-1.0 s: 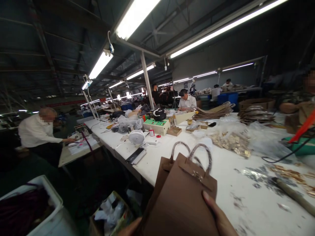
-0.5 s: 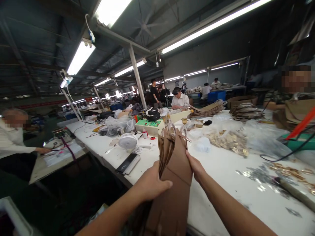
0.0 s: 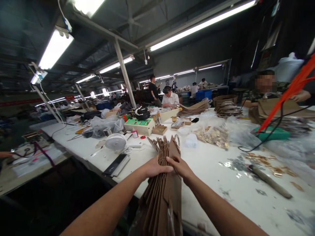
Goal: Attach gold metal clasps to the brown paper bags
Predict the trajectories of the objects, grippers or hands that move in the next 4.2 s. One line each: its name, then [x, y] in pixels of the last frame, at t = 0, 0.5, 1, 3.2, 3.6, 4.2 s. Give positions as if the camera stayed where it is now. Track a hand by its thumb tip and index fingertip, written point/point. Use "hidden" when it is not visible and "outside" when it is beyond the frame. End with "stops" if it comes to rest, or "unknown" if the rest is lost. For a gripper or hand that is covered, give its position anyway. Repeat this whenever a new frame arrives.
left hand: [175, 170]/[173, 159] [171, 165]/[169, 162] [170, 166]/[170, 163] [162, 158]/[167, 163] unknown
right hand: [168, 157]/[173, 156] [177, 156]/[172, 154] [169, 159]/[170, 157] [168, 163]/[168, 159] [163, 163]/[167, 163] [162, 164]/[166, 163]

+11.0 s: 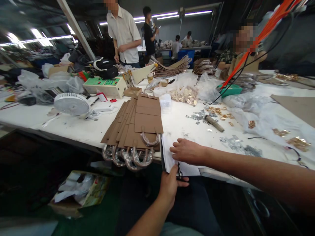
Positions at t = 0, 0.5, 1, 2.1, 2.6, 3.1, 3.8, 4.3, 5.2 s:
black-covered notebook: [178, 157] [177, 157] [181, 153] [182, 153] [182, 153] [179, 155] [183, 153] [147, 147] [79, 136]
black pen: [179, 170] [183, 157] [200, 157] [201, 159] [199, 158] [194, 155] hidden hidden hidden
left hand: [176, 164]/[177, 165] [175, 164]/[179, 166] [182, 164]/[187, 177] stops
right hand: [178, 158]/[179, 159] [189, 152]/[188, 152] [189, 158]/[190, 156] [190, 157]/[190, 160] [189, 156]/[190, 159] [192, 153]/[185, 146] [190, 159]/[188, 149] unknown

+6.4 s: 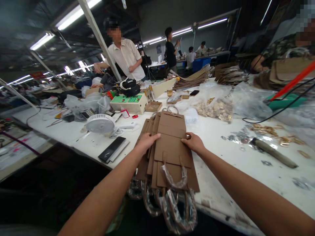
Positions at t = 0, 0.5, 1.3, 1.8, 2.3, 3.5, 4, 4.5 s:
smaller stack of brown paper bags: [172, 149] [181, 149] outside outside [254, 202] hidden [262, 211] [269, 212]
left hand: [161, 135]/[156, 135] [175, 130]/[169, 125] [233, 188]/[221, 174] [217, 172]/[212, 167] [227, 175]/[217, 163] unknown
right hand: [182, 139]/[186, 134] [192, 130]/[187, 133] outside/[273, 204] outside/[276, 214] [277, 215]/[275, 193] outside unknown

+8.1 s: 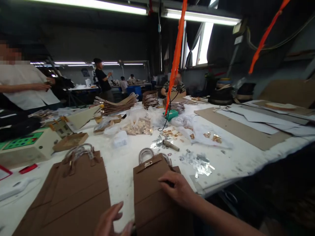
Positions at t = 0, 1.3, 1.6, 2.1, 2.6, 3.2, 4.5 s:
small gold metal clasp: hidden [182, 141] [182, 140] [154, 179] [155, 180] [146, 180] [138, 181]
right hand: [164, 183]/[159, 182] [182, 141]/[183, 142] [183, 142]/[184, 142] [152, 182]/[156, 185] [153, 184]/[158, 185] [146, 184]/[146, 179] [140, 182]/[141, 182]

